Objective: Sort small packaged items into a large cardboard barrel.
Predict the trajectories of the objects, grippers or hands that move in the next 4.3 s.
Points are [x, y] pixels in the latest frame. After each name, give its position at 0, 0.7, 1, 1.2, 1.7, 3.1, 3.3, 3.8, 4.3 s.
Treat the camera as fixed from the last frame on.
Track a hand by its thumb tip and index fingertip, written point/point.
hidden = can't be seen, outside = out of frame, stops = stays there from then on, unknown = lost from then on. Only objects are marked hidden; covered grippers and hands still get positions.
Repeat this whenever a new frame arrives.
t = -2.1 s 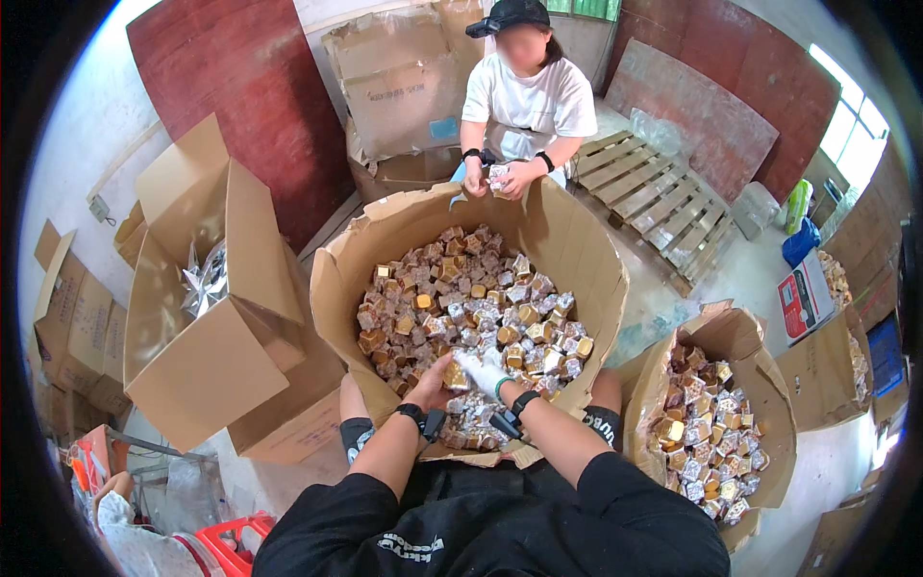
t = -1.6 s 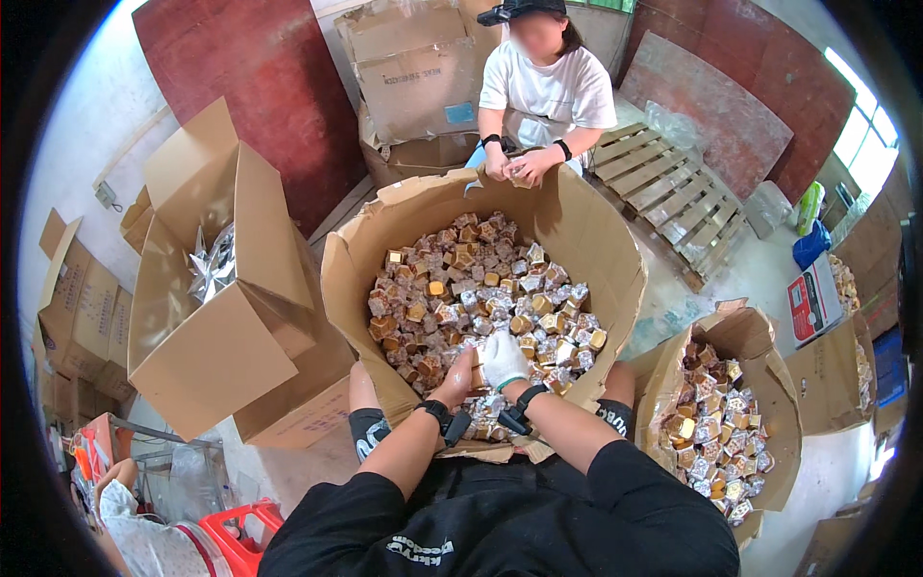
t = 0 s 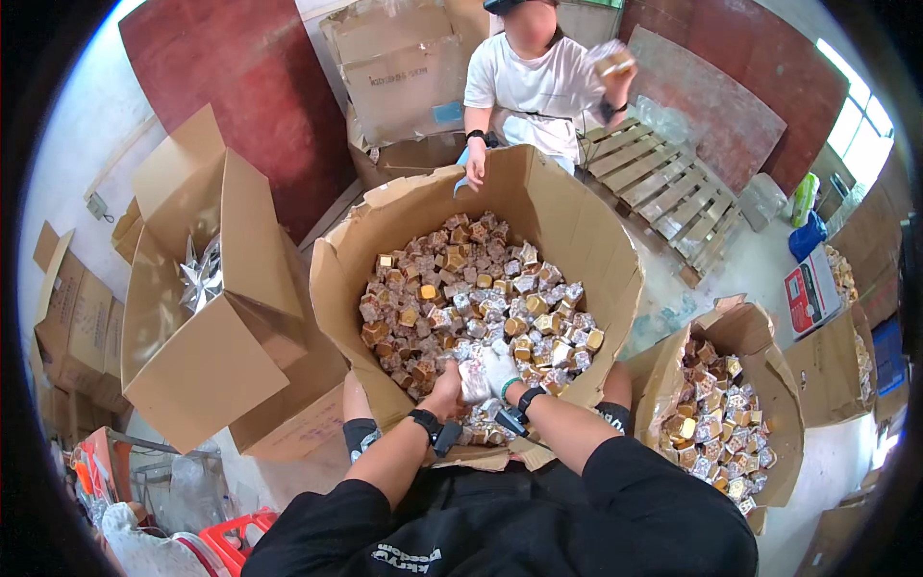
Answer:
bunch of gingerbread house ornaments: [475, 378] [463, 360] [448, 352] [444, 363] [475, 339] hidden hidden hidden hidden
left hand: [453, 358]/[477, 376] [441, 345]/[465, 343] [432, 331]/[459, 327] [428, 338]/[451, 335] [454, 335]/[486, 347] [506, 397]/[508, 401] [517, 395]/[519, 399] [520, 385]/[523, 393] [455, 342]/[459, 358]
right hand: [486, 346]/[487, 359] [487, 352]/[492, 344] [451, 384]/[467, 315] [443, 395]/[453, 329] [465, 357]/[485, 310] [528, 333]/[548, 333] [546, 324]/[568, 334] [547, 376]/[560, 372] [462, 333]/[468, 341]

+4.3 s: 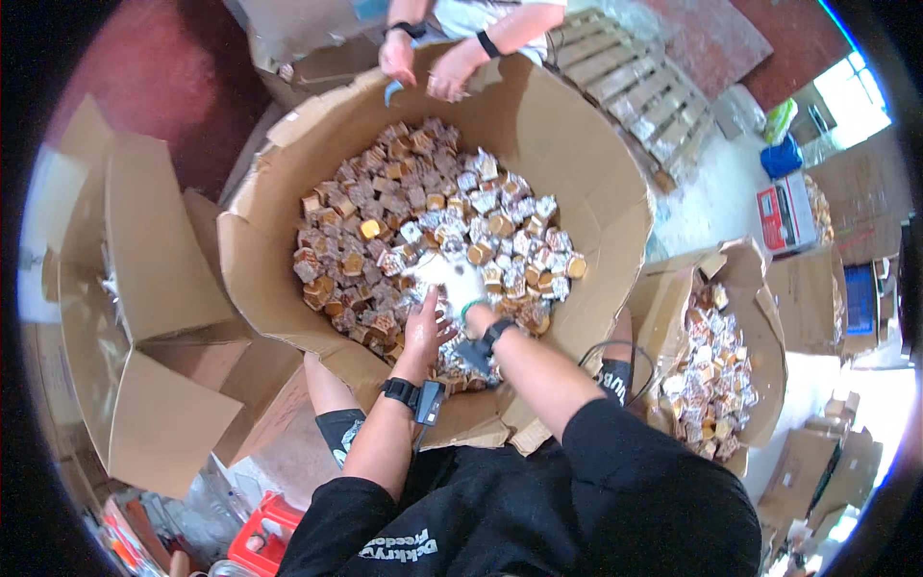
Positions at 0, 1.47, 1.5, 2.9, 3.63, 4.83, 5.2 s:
bunch of gingerbread house ornaments: [431, 277] [448, 307] [449, 307] [450, 307] [450, 310] [461, 348] [537, 363]
left hand: [434, 287]/[440, 299] [450, 307]/[425, 306] [448, 309]/[420, 307] [424, 306]/[436, 320] [416, 308]/[450, 321] [449, 311]/[489, 315] [526, 329]/[573, 346]
right hand: [440, 265]/[448, 270] [470, 280]/[475, 288] [469, 281]/[473, 290] [460, 287]/[464, 286] [455, 277]/[447, 282] [474, 389]/[472, 308] [530, 406]/[560, 312]

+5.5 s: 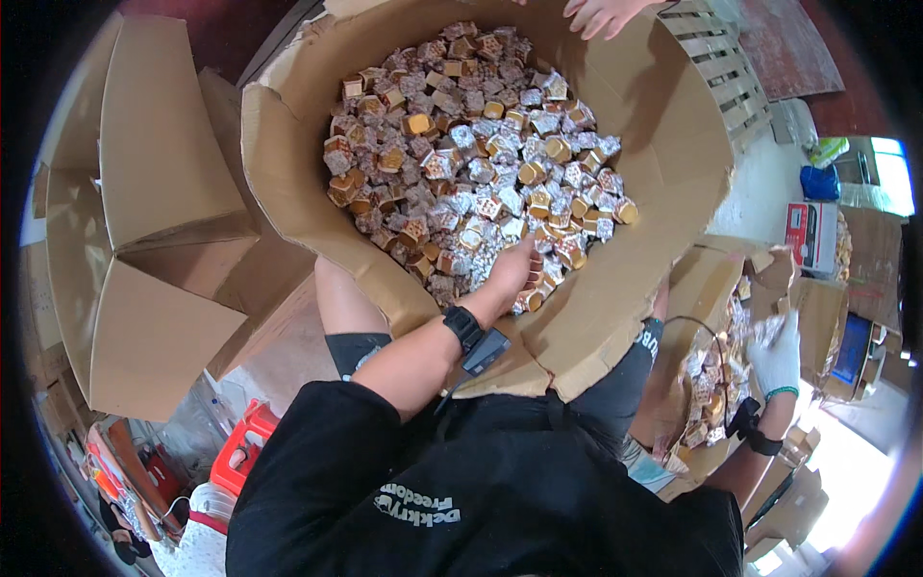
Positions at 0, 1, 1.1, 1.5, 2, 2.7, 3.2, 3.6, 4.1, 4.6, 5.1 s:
bunch of gingerbread house ornaments: hidden hidden hidden hidden [430, 152] [498, 236] [470, 226] [471, 242] [468, 242] [470, 252] [453, 235]
left hand: [537, 237]/[544, 262] [559, 349]/[566, 329] [542, 356]/[549, 345] [525, 386]/[536, 383] [545, 247]/[528, 244] [477, 217]/[492, 224] [442, 207]/[463, 204] [442, 216]/[472, 230] [432, 209]/[452, 216] [445, 222]/[471, 237] [433, 217]/[464, 228]
right hand: [758, 338]/[795, 300] [418, 188]/[439, 150] [420, 186]/[439, 144] [401, 186]/[431, 144] [422, 174]/[446, 118] [500, 207]/[503, 209] [503, 212]/[491, 200] [486, 220]/[478, 209] [496, 222]/[500, 228] [488, 212]/[491, 223] [464, 247]/[480, 191]

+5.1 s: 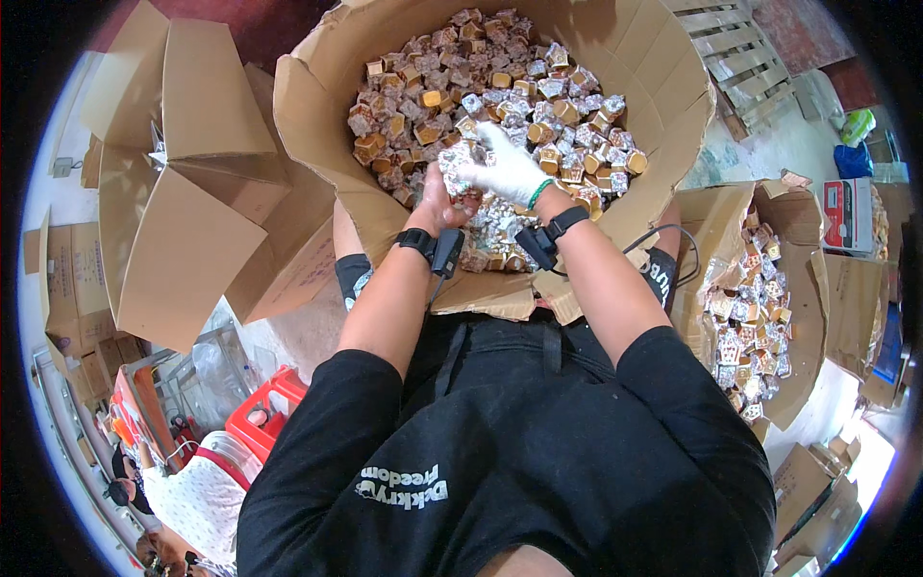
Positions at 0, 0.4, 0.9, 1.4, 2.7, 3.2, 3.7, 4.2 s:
bunch of gingerbread house ornaments: [460, 169] [462, 176] [506, 155] hidden hidden hidden hidden hidden
bunch of gingerbread house ornaments: hidden hidden hidden hidden hidden hidden [616, 167] [494, 141]
left hand: [444, 156]/[471, 164] [448, 147]/[484, 153] [474, 160]/[493, 181] [511, 211]/[491, 208] [548, 216]/[540, 213] [539, 216]/[531, 215] [540, 210]/[530, 211] [469, 132]/[483, 142]
right hand: [464, 171]/[484, 130] [456, 213]/[465, 130] [503, 184]/[544, 100] [764, 224]/[783, 209] [625, 164]/[641, 182] [601, 173]/[618, 187] [598, 161]/[608, 169] [504, 133]/[491, 130]

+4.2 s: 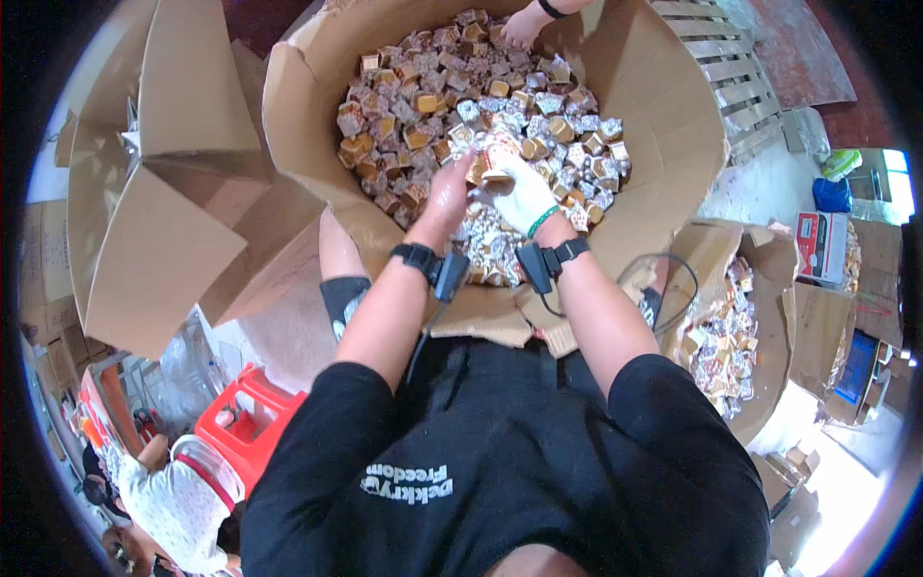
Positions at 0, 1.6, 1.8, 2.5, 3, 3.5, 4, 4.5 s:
bunch of gingerbread house ornaments: [492, 163] [504, 198] [505, 198] [490, 202] [481, 208] [482, 211] stops
left hand: [467, 152]/[479, 161] [512, 240]/[492, 165] [508, 243]/[495, 167] [468, 176]/[488, 193] [456, 180]/[485, 193] [457, 184]/[486, 204] [464, 193]/[491, 207] [466, 192]/[491, 215]
right hand: [504, 156]/[490, 150] [518, 168]/[518, 178] [521, 168]/[519, 178] [517, 169]/[511, 181] [499, 176]/[503, 175] [497, 181]/[502, 180] [499, 182]/[500, 181] [498, 191]/[494, 182]

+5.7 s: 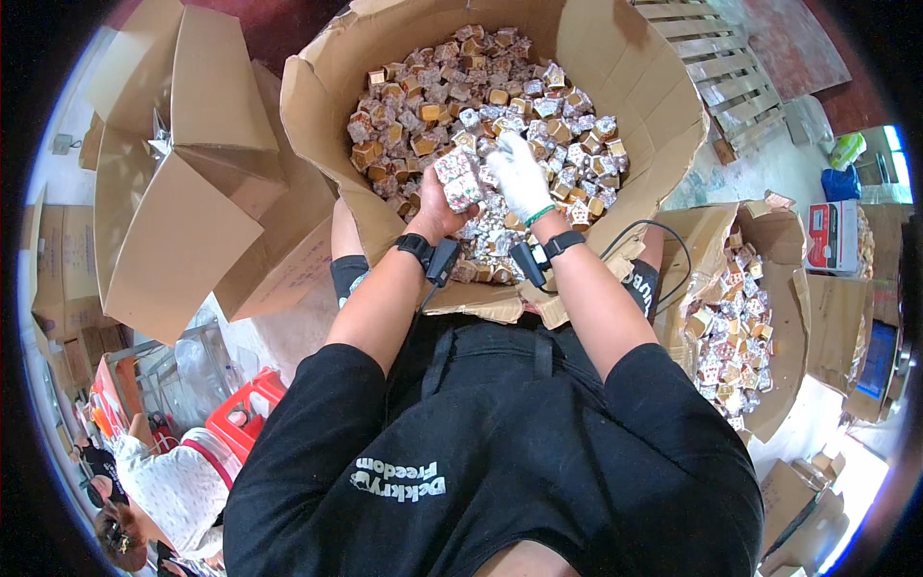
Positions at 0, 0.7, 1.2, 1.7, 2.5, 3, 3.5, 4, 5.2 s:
bunch of gingerbread house ornaments: [463, 177] [462, 184] [789, 251] hidden hidden hidden hidden hidden hidden
bunch of gingerbread house ornaments: hidden hidden hidden hidden [467, 169] [462, 165] [476, 170] [471, 188] [483, 188]
left hand: [440, 161]/[467, 161] [452, 157]/[488, 165] [506, 214]/[499, 225] [508, 217]/[500, 228] [542, 248]/[536, 257] [533, 227]/[528, 235] [470, 164]/[467, 178] [455, 170]/[463, 177] [468, 173]/[464, 190]
right hand: [485, 159]/[502, 139] [458, 214]/[478, 144] [765, 240]/[796, 240] [567, 163]/[583, 126] [465, 181]/[480, 161] [458, 176]/[476, 167] [473, 200]/[484, 176] [480, 206]/[489, 200] [493, 151]/[500, 165]

